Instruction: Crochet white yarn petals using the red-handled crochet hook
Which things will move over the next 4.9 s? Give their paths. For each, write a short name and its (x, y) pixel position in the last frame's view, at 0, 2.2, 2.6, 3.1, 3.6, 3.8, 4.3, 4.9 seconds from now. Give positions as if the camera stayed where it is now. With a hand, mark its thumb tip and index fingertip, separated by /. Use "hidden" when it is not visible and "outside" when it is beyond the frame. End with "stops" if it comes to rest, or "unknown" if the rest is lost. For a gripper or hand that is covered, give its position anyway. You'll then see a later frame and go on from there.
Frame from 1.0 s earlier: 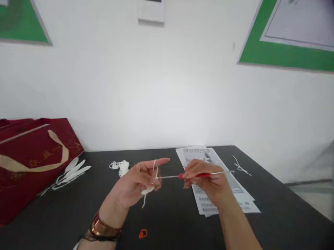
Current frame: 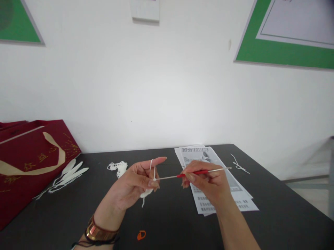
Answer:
red-handled crochet hook: (193, 174) (174, 166) (173, 166) (172, 166) (170, 166) (169, 166) (169, 169) (176, 168)
white crocheted petal with yarn tail: (148, 190) (160, 178) (161, 175) (154, 177) (159, 180) (160, 179) (162, 181) (162, 173)
left hand: (153, 186)/(165, 159) (161, 176)/(160, 167) (167, 171)/(165, 157) (158, 171)/(161, 163) (163, 172)/(164, 159) (163, 172)/(164, 159) (166, 171)/(164, 157) (156, 172)/(161, 165)
right hand: (186, 175)/(184, 174) (173, 160)/(169, 164) (173, 160)/(170, 166) (173, 160)/(170, 164) (170, 163)/(168, 165) (170, 162)/(168, 164) (162, 169)/(159, 167) (166, 168)/(166, 166)

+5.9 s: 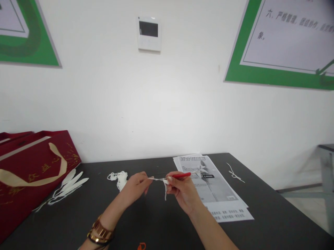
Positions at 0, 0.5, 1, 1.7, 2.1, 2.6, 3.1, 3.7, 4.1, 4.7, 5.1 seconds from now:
red-handled crochet hook: (177, 176) (175, 178) (174, 180) (176, 180) (173, 181) (170, 182) (171, 178) (169, 176) stops
white crocheted petal with yarn tail: (165, 183) (164, 185) (162, 187) (163, 185) (158, 190) (151, 194) (152, 188) (154, 184) (152, 184) stops
left hand: (154, 177)/(147, 192) (158, 184)/(162, 163) (164, 184)/(166, 166) (158, 182)/(160, 164) (156, 183)/(158, 162) (151, 184)/(157, 161) (148, 188)/(157, 164) (152, 187)/(153, 174) (149, 184)/(153, 172) stops
right hand: (168, 177)/(168, 176) (165, 179)/(165, 179) (164, 183)/(164, 183) (164, 183)/(165, 182) (166, 179)/(161, 182) (165, 179)/(167, 180) (171, 173)/(170, 172) (170, 174)/(169, 174) (169, 173)/(167, 174) stops

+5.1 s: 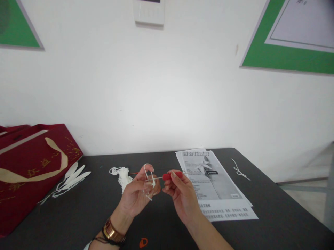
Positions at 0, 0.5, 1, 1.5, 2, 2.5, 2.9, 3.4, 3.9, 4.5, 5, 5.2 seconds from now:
red-handled crochet hook: (171, 176) (174, 174) (168, 192) (170, 180) (170, 179) (169, 178) (169, 180) (170, 180) (175, 184) (179, 182) (182, 186) (183, 192)
white crocheted petal with yarn tail: (153, 183) (154, 181) (154, 178) (151, 184) (151, 186) (150, 189) (150, 192) (149, 192) (149, 196) (148, 196) (148, 194) (149, 191)
left hand: (150, 184)/(153, 171) (152, 181)/(153, 166) (151, 177)/(151, 162) (146, 184)/(155, 162) (146, 185)/(156, 164) (144, 187)/(157, 166) (143, 190)/(156, 169) (143, 190)/(156, 167) (143, 194)/(155, 171) (141, 195)/(154, 171) (142, 193)/(156, 169) (144, 189)/(158, 167)
right hand: (172, 173)/(170, 173) (174, 173)/(172, 171) (166, 195)/(160, 186) (168, 179)/(166, 175) (169, 177)/(169, 175) (172, 175)/(168, 175) (173, 176)/(169, 178) (172, 176)/(170, 179) (176, 179)/(174, 183) (181, 179)/(179, 182) (183, 186)/(180, 186) (181, 194)/(178, 192)

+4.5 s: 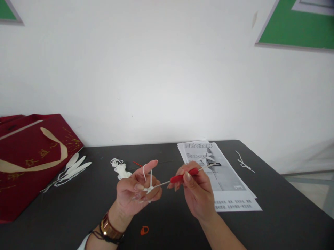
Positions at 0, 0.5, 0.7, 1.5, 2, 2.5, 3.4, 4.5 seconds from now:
red-handled crochet hook: (184, 176) (187, 180) (187, 187) (172, 201) (163, 196) (162, 196) (189, 183) (180, 166)
white crocheted petal with yarn tail: (149, 190) (149, 188) (150, 185) (150, 179) (151, 177) (151, 174) (152, 180) (155, 177)
left hand: (142, 188)/(156, 164) (143, 186)/(157, 162) (145, 182)/(159, 159) (150, 178)/(158, 154) (152, 176)/(156, 150) (152, 173)/(146, 144) (153, 179)/(158, 151) (158, 178)/(162, 156)
right hand: (185, 172)/(183, 176) (188, 180)/(184, 180) (186, 188)/(183, 186) (173, 206)/(164, 202) (168, 209)/(157, 204) (167, 205)/(156, 201) (185, 185)/(180, 183) (180, 161)/(177, 163)

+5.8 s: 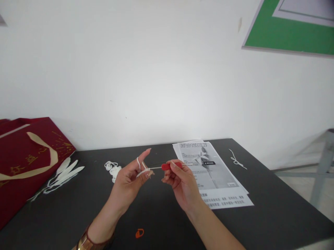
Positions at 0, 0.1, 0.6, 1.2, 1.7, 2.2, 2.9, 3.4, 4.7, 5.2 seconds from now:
red-handled crochet hook: (171, 166) (171, 166) (171, 166) (165, 182) (176, 170) (179, 173) (182, 172) (176, 165) (172, 166) (171, 169)
white crocheted petal with yarn tail: (147, 172) (147, 172) (151, 173) (146, 177) (142, 176) (140, 181) (142, 182) (148, 175) (153, 177) (154, 176)
left hand: (151, 170)/(148, 150) (152, 170)/(148, 151) (154, 169)/(146, 151) (148, 169)/(145, 149) (145, 168)/(141, 147) (144, 175)/(143, 149) (146, 181)/(148, 151) (150, 173)/(144, 153) (155, 172)/(151, 153) (155, 169)/(147, 151)
right hand: (172, 162)/(169, 164) (171, 162)/(169, 164) (171, 163)/(169, 163) (164, 183)/(157, 179) (174, 171)/(171, 168) (178, 173)/(177, 173) (183, 173)/(181, 172) (178, 162)/(176, 164) (172, 162)/(172, 164) (170, 167)/(168, 167)

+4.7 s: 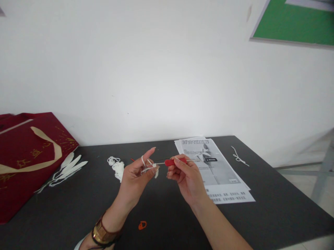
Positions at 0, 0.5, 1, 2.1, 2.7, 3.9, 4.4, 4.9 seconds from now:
red-handled crochet hook: (175, 161) (174, 164) (173, 170) (185, 167) (174, 160) (174, 161) (166, 177) (173, 162)
white crocheted petal with yarn tail: (156, 172) (157, 171) (151, 175) (144, 186) (157, 176) (156, 174) (155, 169) (157, 181)
left hand: (158, 167)/(154, 149) (157, 165)/(150, 147) (151, 166)/(150, 145) (149, 177)/(155, 150) (160, 169)/(157, 148) (158, 165)/(153, 147) (156, 165)/(149, 146) (160, 173)/(159, 153)
right hand: (175, 157)/(175, 160) (173, 162)/(171, 162) (171, 171)/(167, 168) (185, 166)/(183, 166) (175, 157)/(172, 158) (173, 157)/(172, 158) (164, 179)/(158, 173) (175, 158)/(171, 161)

